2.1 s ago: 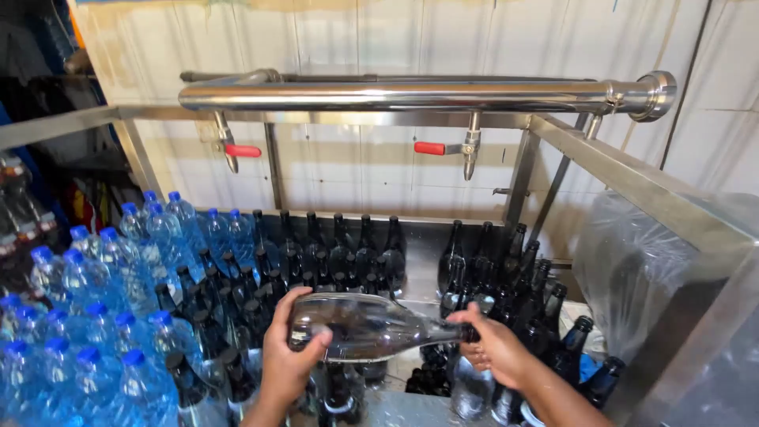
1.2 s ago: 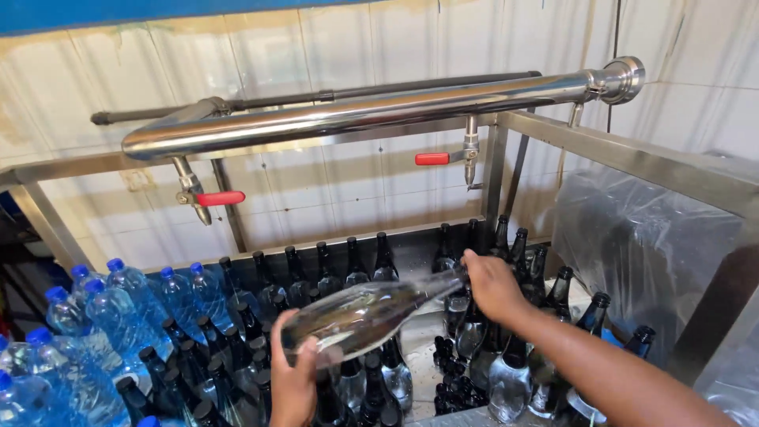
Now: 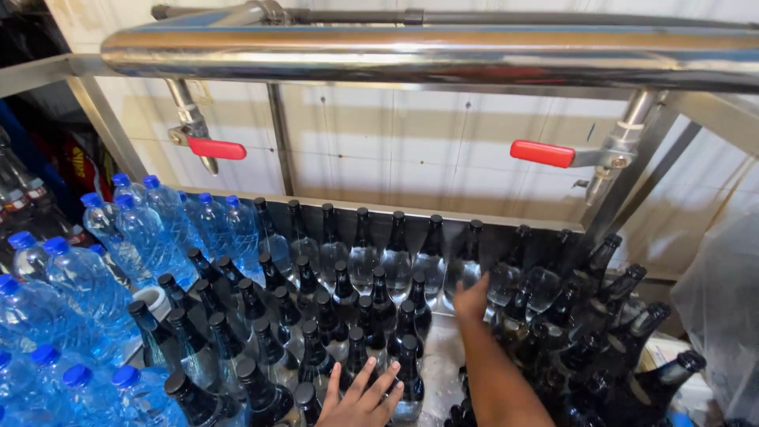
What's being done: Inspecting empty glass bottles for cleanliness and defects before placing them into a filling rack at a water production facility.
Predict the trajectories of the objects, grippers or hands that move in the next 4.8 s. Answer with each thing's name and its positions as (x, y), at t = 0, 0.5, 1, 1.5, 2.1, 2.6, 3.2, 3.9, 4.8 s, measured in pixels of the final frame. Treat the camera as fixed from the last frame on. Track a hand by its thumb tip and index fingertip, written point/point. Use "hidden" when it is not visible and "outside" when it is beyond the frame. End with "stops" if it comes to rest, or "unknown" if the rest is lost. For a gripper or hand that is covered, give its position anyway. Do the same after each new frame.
clear glass bottle with dark neck: hidden hidden outside outside (420, 385) (381, 398) (462, 420) (476, 369) (466, 372)
black screw cap: hidden (467, 368) (590, 411) (570, 385) (542, 350) (553, 333) (567, 312) (477, 297) (472, 308)
left hand: outside/(403, 384) outside/(405, 401) outside/(425, 384) (397, 415)/(379, 353) (346, 399)/(334, 351) (285, 347)/(320, 349) outside outside/(397, 375) (380, 402)/(378, 383)
right hand: (459, 281)/(489, 271) (467, 379)/(469, 364) (570, 409)/(581, 414) (597, 424)/(584, 389) (559, 319)/(534, 324) (534, 391)/(506, 345) (559, 290)/(553, 317) (467, 298)/(478, 302) (459, 362)/(462, 352)

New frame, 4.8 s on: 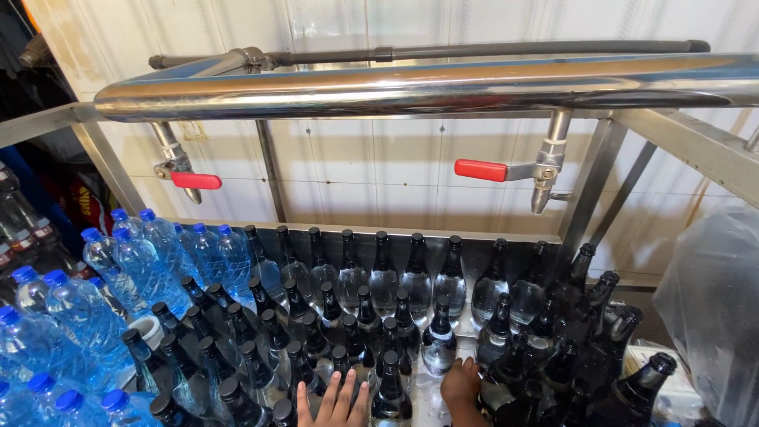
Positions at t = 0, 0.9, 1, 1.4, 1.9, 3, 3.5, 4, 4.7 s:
clear glass bottle with dark neck: hidden outside outside outside (426, 365) (449, 392) (447, 381) (440, 371) (440, 371)
black screw cap: hidden (550, 349) (550, 350) (552, 349) (556, 348) (567, 306) (460, 342) (443, 330) (443, 330)
left hand: (369, 405)/(366, 385) outside/(385, 381) outside/(383, 380) (404, 406)/(375, 354) (381, 355)/(363, 332) outside outside/(400, 426) outside outside
right hand: (455, 371)/(458, 361) (530, 362)/(539, 358) (536, 363)/(541, 356) (511, 375)/(516, 383) (559, 313)/(535, 302) (547, 281)/(542, 294) (449, 336)/(456, 342) (420, 415)/(419, 410) (525, 334)/(540, 328)

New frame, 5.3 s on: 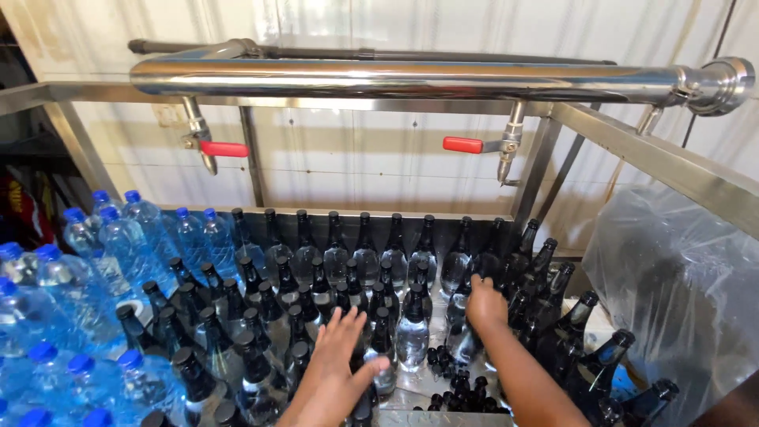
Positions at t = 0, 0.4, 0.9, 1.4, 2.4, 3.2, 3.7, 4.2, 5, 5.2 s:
clear glass bottle with dark neck: (467, 336) (430, 285) (373, 299) (376, 294) (436, 344) (419, 368) stops
clear glass bottle with dark neck: (459, 306) (459, 306) (459, 306) (459, 306) (459, 306) (459, 306) (459, 306) (461, 314) (450, 265) (408, 245)
black screw cap: (507, 263) (535, 223) (475, 265) (479, 267) (456, 300) (423, 321) stops
black screw cap: hidden hidden hidden hidden hidden hidden hidden (470, 271) (497, 215) (511, 187)
left hand: (393, 352)/(365, 311) (336, 273)/(366, 282) (305, 288)/(305, 286) (306, 283)/(307, 279) (431, 393)/(398, 339) (424, 415)/(398, 361) (422, 415)/(399, 365) (415, 412)/(404, 363) (327, 281)/(337, 288) (316, 230)/(342, 240)
right hand: (477, 295)/(475, 289) (513, 206)/(501, 195) (479, 268)/(462, 255) (488, 259)/(468, 264) (442, 296)/(447, 295) (427, 397)/(426, 384) (439, 409)/outside (469, 278)/(476, 275) (443, 232)/(449, 217) (492, 177)/(482, 171)

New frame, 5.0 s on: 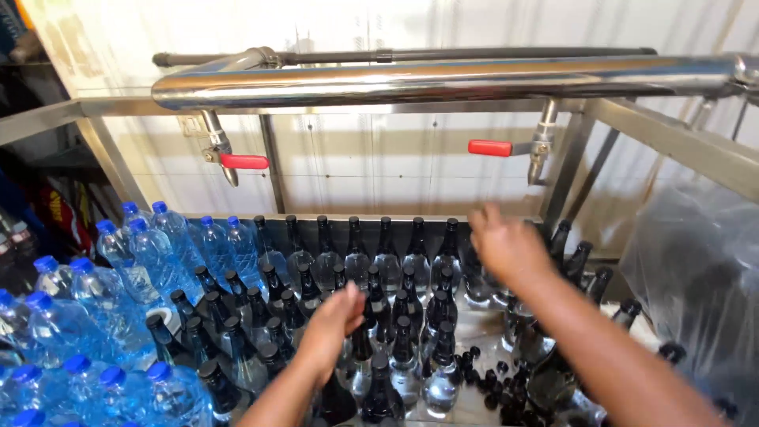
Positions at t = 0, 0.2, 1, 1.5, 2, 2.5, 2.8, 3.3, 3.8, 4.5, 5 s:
clear glass bottle with dark neck: (480, 273) (437, 253) (395, 302) (468, 345) (447, 391) (442, 385) (442, 385) hidden hidden hidden hidden
clear glass bottle with dark neck: (489, 265) (489, 265) (489, 265) (489, 265) (489, 265) (489, 265) (489, 265) (489, 265) (500, 273) (515, 253) (386, 304)
black screw cap: (534, 222) (552, 193) (517, 282) (574, 291) (450, 349) hidden hidden hidden hidden hidden hidden
left hand: (353, 287)/(363, 293) (342, 235)/(368, 244) (336, 279)/(342, 277) (438, 405)/(434, 407) (443, 424)/(420, 338) (451, 404)/(449, 350) (431, 410)/(437, 362) (436, 401)/(438, 362) (432, 365)/(431, 339) (367, 271)/(380, 282) (319, 282)/(338, 283)
right hand: (473, 237)/(480, 222) (532, 182)/(520, 176) (522, 266)/(501, 280) (583, 266)/(555, 287) (437, 344)/(439, 350) (480, 349)/(473, 338) (475, 368)/(466, 368) (479, 321)/(480, 323) (491, 225)/(492, 235) (509, 203)/(497, 184) (533, 253)/(511, 223)

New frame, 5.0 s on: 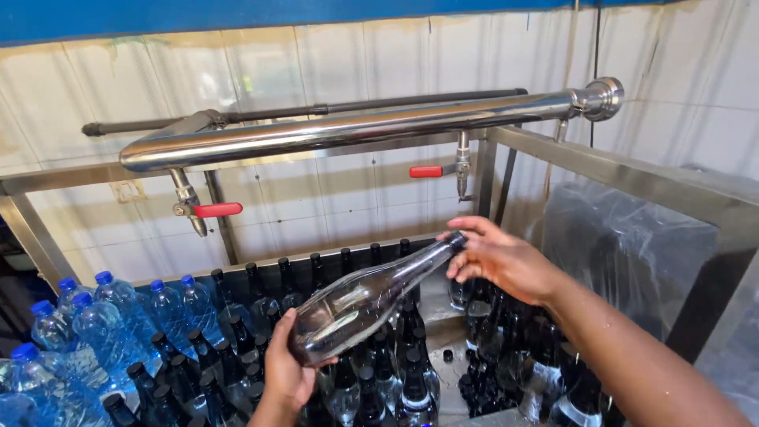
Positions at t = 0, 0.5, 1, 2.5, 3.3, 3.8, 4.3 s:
clear glass bottle with dark neck: (362, 302) (403, 340) (530, 372) (408, 400) hidden hidden hidden
clear glass bottle with dark neck: hidden hidden hidden hidden (585, 383) (501, 335) (469, 314)
black screw cap: (457, 241) (507, 280) (588, 289) (400, 379) hidden hidden hidden
black screw cap: hidden hidden hidden hidden hidden (607, 342) (576, 285)
left hand: (290, 313)/(308, 312) (311, 353)/(320, 328) outside (413, 425)/(420, 404) (504, 355)/(474, 341) (451, 331)/(429, 298) (389, 318)/(380, 298)
right hand: (466, 245)/(446, 226) (492, 244)/(478, 269) (557, 267)/(586, 297) (442, 370)/(444, 365) (608, 346)/(601, 335) (617, 316)/(575, 309) (597, 275)/(556, 278)

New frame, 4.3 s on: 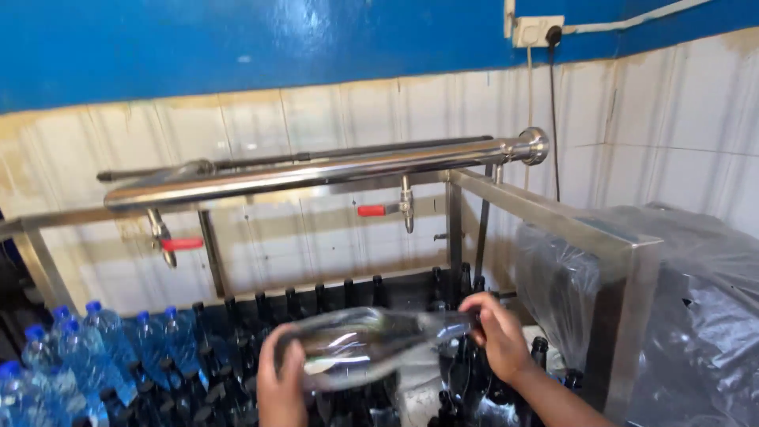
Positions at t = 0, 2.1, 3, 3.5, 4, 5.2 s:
clear glass bottle with dark neck: (365, 345) (390, 301) stops
clear glass bottle with dark neck: hidden hidden (495, 417) (425, 352) (366, 338) (404, 335)
black screw cap: (473, 319) (395, 272) stops
black screw cap: hidden hidden hidden hidden (453, 333) (471, 299)
left hand: (297, 348)/(294, 330) outside/(368, 421) (381, 412)/(381, 377) (339, 322)/(352, 334) (312, 327)/(307, 319) (367, 389)/(372, 344)
right hand: (486, 309)/(462, 313) (412, 405)/(413, 399) (487, 358)/(495, 350) (489, 319)/(481, 304) (456, 308)/(437, 310) (473, 279)/(464, 294)

